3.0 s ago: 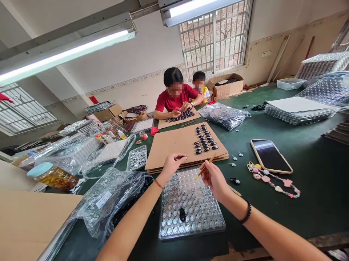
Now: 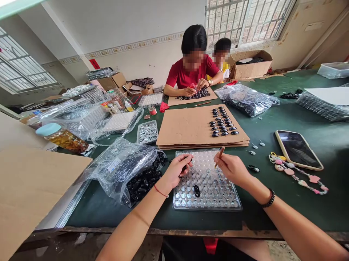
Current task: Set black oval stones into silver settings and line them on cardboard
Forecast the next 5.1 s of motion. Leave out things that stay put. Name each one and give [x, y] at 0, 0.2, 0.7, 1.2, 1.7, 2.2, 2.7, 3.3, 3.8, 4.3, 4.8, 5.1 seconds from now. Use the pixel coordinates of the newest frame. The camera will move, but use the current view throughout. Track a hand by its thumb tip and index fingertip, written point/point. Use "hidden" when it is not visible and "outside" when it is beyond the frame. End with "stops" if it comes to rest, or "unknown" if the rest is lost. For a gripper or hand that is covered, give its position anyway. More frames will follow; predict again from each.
wooden wax-tipped picker stick: [219, 157] [220, 157] [219, 166] [211, 171] [227, 161] [223, 162] [234, 154] [228, 178] [226, 181] [218, 186] [226, 153] [228, 153]
black oval piece: [184, 158] [185, 160] [191, 169] [191, 167] [189, 164] [191, 165] [195, 169] [199, 175] [200, 174] [199, 173] [207, 128] [213, 118]
small silver rhinestone: hidden [219, 170] [205, 165] [200, 169] [204, 159] [201, 163] [209, 156] [203, 174] [204, 174] [207, 148] [208, 129] hidden
left hand: [192, 158]/[193, 159] [193, 159]/[194, 159] [201, 166]/[202, 163] [199, 165]/[198, 171] [198, 160]/[199, 160] [203, 164]/[202, 163] [161, 130]/[158, 128] [210, 180]/[210, 172] [209, 180]/[209, 171] [205, 171]/[210, 171] [209, 127]/[208, 128] [216, 117]/[215, 116]
right hand: [215, 161]/[216, 167] [217, 158]/[219, 164] [216, 166]/[210, 166] [210, 172]/[205, 172] [220, 161]/[213, 161] [217, 163]/[211, 164] [230, 153]/[223, 154] [220, 177]/[212, 178] [216, 179]/[211, 180] [210, 179]/[208, 182] [228, 147]/[222, 155] [228, 146]/[223, 155]

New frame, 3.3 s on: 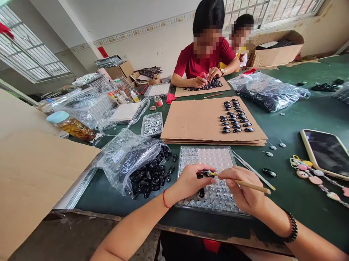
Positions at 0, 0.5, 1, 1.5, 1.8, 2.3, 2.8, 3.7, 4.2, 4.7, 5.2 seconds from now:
wooden wax-tipped picker stick: [240, 183] [236, 186] [226, 189] [239, 152] [241, 152] [254, 148] [234, 153] [233, 165] [237, 165] [249, 162] [235, 173]
black oval piece: [204, 173] [205, 173] [205, 171] [217, 122] [224, 111] hidden hidden hidden hidden hidden hidden
black oval piece: hidden hidden hidden hidden hidden [211, 106] [181, 152] [197, 172] [195, 171] hidden hidden
small silver rhinestone: [209, 173] [211, 173] [215, 144] [218, 123] hidden hidden hidden hidden hidden hidden hidden
small silver rhinestone: hidden hidden hidden hidden hidden hidden hidden [213, 171] [212, 172] [220, 168] [217, 172]
left hand: [217, 180]/[217, 172] [216, 180]/[216, 170] [212, 170]/[217, 171] [219, 121]/[218, 121] [229, 109]/[227, 108] [217, 103]/[217, 103] [185, 157]/[183, 148] [211, 172]/[211, 167] [212, 174]/[212, 170] [163, 121]/[160, 117] [216, 163]/[212, 177]
right hand: [229, 180]/[220, 180] [225, 182]/[218, 182] [217, 180]/[215, 183] [242, 146]/[234, 154] [242, 145]/[234, 155] [259, 139]/[248, 148] [229, 154]/[234, 163] [227, 167]/[221, 171] [231, 167]/[223, 170] [241, 163]/[233, 166] [229, 173]/[221, 174]

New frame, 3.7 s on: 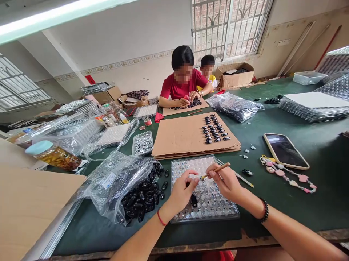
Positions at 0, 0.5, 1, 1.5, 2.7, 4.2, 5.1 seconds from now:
wooden wax-tipped picker stick: [215, 170] [218, 170] [226, 165] [218, 177] [217, 170] [227, 170] [216, 180]
black oval piece: [189, 183] [187, 183] hidden hidden hidden [199, 179] [197, 180]
left hand: [199, 180]/[200, 176] [201, 182]/[201, 179] [154, 140]/[152, 137] [203, 171]/[202, 185] [197, 172]/[196, 181] [200, 174]/[203, 176] [207, 186]/[207, 179]
right hand: [211, 172]/[207, 178] [214, 172]/[208, 176] [220, 167]/[215, 171] [213, 177]/[208, 180] [214, 171]/[211, 178] [221, 171]/[215, 174] [211, 181]/[207, 184]

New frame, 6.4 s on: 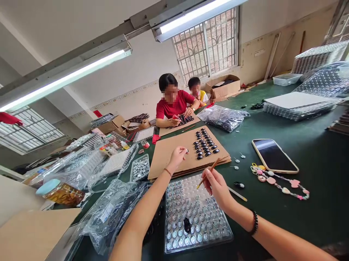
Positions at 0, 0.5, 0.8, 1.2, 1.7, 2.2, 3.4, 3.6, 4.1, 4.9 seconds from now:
wooden wax-tipped picker stick: [207, 174] [208, 169] [206, 174] [211, 173] [179, 174] [196, 177] [197, 184] [195, 191] [194, 196] [194, 199]
black oval piece: [187, 152] [194, 139] [195, 139] hidden hidden hidden hidden hidden hidden hidden
black oval piece: hidden hidden hidden [173, 154] [160, 186] [167, 192] [177, 194] [181, 198] stops
small silver rhinestone: hidden hidden hidden hidden hidden [185, 184] [181, 192] [184, 196] stops
left hand: [187, 150]/[187, 150] [194, 136]/[193, 137] [195, 136]/[195, 137] [172, 148]/[173, 147] [162, 189]/[159, 179] [171, 187]/[175, 190] [181, 192]/[181, 194] [188, 201]/[188, 199] [187, 200]/[188, 193] [186, 198]/[188, 193]
right hand: [206, 169]/[204, 178] [205, 168]/[203, 177] [204, 172]/[201, 180] [206, 173]/[204, 178] [175, 176]/[179, 180] [189, 180]/[190, 184] [192, 186]/[189, 190] [189, 193]/[186, 196] [188, 198]/[186, 200] [187, 200]/[186, 203]

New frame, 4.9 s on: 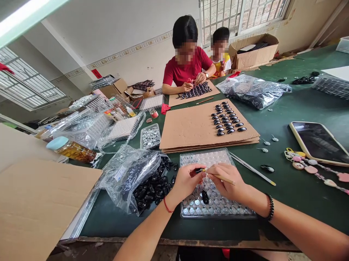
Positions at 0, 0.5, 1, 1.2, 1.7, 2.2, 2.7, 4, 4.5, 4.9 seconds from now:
wooden wax-tipped picker stick: [219, 176] [215, 161] [215, 161] [215, 159] [217, 156] [216, 153] [206, 161] [228, 153] [228, 150] [226, 162]
black oval piece: [198, 170] [198, 173] [201, 145] [207, 134] [210, 135] stops
black oval piece: [205, 196] [205, 196] [205, 196] [205, 196] [205, 196] [204, 197] hidden [168, 155] [184, 160] [198, 173]
small silver rhinestone: [203, 170] [202, 156] [202, 145] [209, 135] [212, 135] stops
small silver rhinestone: hidden hidden hidden hidden hidden hidden hidden [204, 158] [206, 154] [201, 168]
left hand: [208, 173]/[207, 168] [208, 174]/[206, 172] [203, 144]/[201, 143] [210, 133]/[208, 133] [211, 130]/[210, 128] [212, 211]/[208, 194] [202, 177]/[199, 179] [178, 150]/[176, 147] [193, 157]/[192, 159] [208, 175]/[207, 175]
right hand: [210, 176]/[207, 178] [209, 163]/[208, 171] [211, 157]/[210, 166] [211, 155]/[210, 165] [213, 153]/[212, 163] [212, 153]/[209, 159] [202, 162]/[201, 166] [223, 151]/[217, 153] [224, 149]/[220, 150] [223, 162]/[216, 165]

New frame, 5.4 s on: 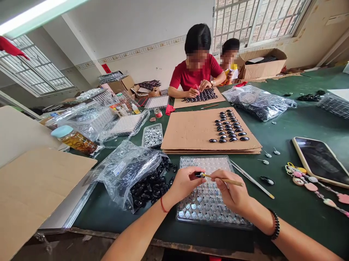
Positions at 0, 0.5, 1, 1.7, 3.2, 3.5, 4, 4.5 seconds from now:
wooden wax-tipped picker stick: [222, 179] [221, 181] [219, 181] [221, 170] [220, 166] [221, 167] [229, 160] [220, 166]
black oval piece: [198, 175] [199, 176] [198, 175] [201, 137] [203, 140] stops
small silver rhinestone: [202, 175] [203, 176] [202, 175] [204, 137] [204, 140] stops
left hand: [208, 180]/[206, 173] [208, 180]/[206, 174] [207, 179]/[207, 174] [204, 137]/[203, 138] [201, 169]/[203, 165] [205, 177]/[201, 166] [173, 148]/[171, 143] [206, 170]/[210, 166]
right hand: [217, 180]/[211, 181] [215, 180]/[211, 182] [213, 181]/[210, 185] [220, 163]/[214, 173] [217, 166]/[212, 167] [221, 162]/[218, 170] [230, 157]/[225, 163] [218, 164]/[216, 173]

